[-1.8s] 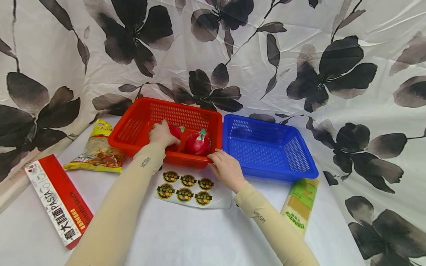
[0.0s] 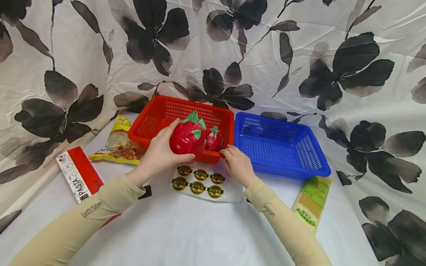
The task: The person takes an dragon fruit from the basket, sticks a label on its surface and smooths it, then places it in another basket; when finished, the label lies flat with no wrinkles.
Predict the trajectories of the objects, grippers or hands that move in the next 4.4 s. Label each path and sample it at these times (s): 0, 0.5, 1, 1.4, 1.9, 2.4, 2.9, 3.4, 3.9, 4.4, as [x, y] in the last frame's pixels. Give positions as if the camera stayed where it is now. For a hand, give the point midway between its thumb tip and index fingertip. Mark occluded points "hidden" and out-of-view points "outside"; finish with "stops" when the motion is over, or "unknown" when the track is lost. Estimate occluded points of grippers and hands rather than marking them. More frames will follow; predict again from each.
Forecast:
red dragon fruit with green tips: [188, 139] [189, 168] [194, 196] [199, 214] [205, 229] [206, 230] [208, 230] [211, 230] [214, 230] [216, 230]
left hand: [181, 137] [183, 165] [187, 192] [194, 211] [201, 224] [201, 226] [203, 227] [206, 227] [209, 227] [211, 227]
right hand: [215, 155] [215, 155] [214, 155] [214, 156] [215, 155] [215, 155] [216, 155] [217, 155] [219, 155] [223, 171]

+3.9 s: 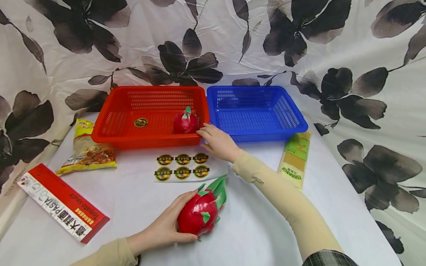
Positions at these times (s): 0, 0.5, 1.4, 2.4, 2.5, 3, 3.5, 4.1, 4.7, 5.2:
white sheet of round stickers: [188, 166] [188, 166] [188, 166] [188, 166] [188, 166] [189, 167] [193, 164] [206, 156] [216, 154] [209, 155]
round black and gold label: [163, 174] [163, 174] [163, 174] [163, 174] [163, 174] [165, 177] [168, 176] [185, 175] [196, 178] [197, 179]
left hand: [193, 212] [195, 211] [191, 212] [148, 160] [148, 161] [152, 163] [153, 164] [168, 163] [179, 165] [182, 166]
right hand: [194, 138] [200, 153] [210, 199] [209, 203] [209, 203] unknown

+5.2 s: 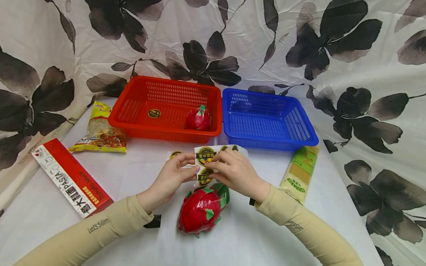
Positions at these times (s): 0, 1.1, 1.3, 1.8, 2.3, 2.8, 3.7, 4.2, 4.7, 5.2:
white sheet of round stickers: [218, 155] [219, 154] [219, 153] [216, 160] [212, 163] [212, 158] [207, 161] stops
round black and gold label: [205, 177] [204, 178] [203, 178] [202, 182] [204, 183] [206, 181] [216, 181] [219, 181] [222, 181] [224, 183]
left hand: [194, 162] [194, 162] [193, 161] [191, 159] [186, 155] [180, 154] [171, 156] [176, 158] [197, 183] [199, 190]
right hand: [202, 171] [202, 173] [203, 175] [204, 180] [205, 182] [207, 183] [217, 181] [220, 182] [224, 182] [226, 182]

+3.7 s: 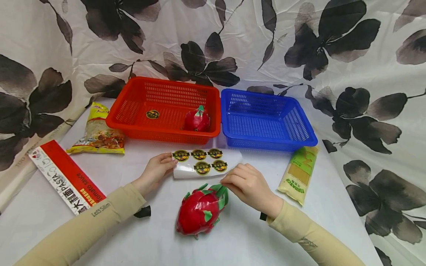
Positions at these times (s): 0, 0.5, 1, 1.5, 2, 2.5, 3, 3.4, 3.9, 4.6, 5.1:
red dragon fruit with green tips: [199, 211] [199, 211] [199, 211] [199, 213] [201, 213] [207, 216] [210, 217] [213, 219] [215, 219] [214, 206] [213, 191]
round black and gold label: [214, 183] [217, 182] [221, 183] [223, 184] [223, 183] [224, 183] [224, 185] [224, 187] [224, 187] [227, 182] [229, 177]
left hand: [169, 157] [174, 160] [196, 184] [198, 191] [197, 194] [202, 195] [206, 196] [206, 196] [207, 199] [202, 187] [195, 177]
right hand: [215, 182] [219, 183] [222, 183] [224, 183] [224, 184] [225, 184] [226, 185] [226, 186] [226, 184] [231, 180] [233, 180]

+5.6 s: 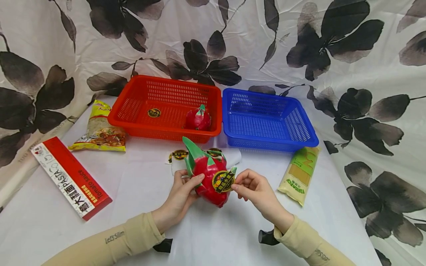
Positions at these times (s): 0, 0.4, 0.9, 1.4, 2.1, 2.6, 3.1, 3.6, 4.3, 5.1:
round black and gold label: [223, 181] [219, 183] [218, 182] [218, 182] [215, 188] [215, 192] [218, 186] [213, 186] stops
left hand: [192, 172] [191, 172] [189, 173] [190, 173] [189, 172] [192, 172] [199, 174] [200, 175] [200, 176] [201, 178]
right hand: [228, 184] [224, 185] [221, 183] [220, 184] [221, 172] [216, 176] [216, 177] [217, 176] [216, 179] [216, 182]

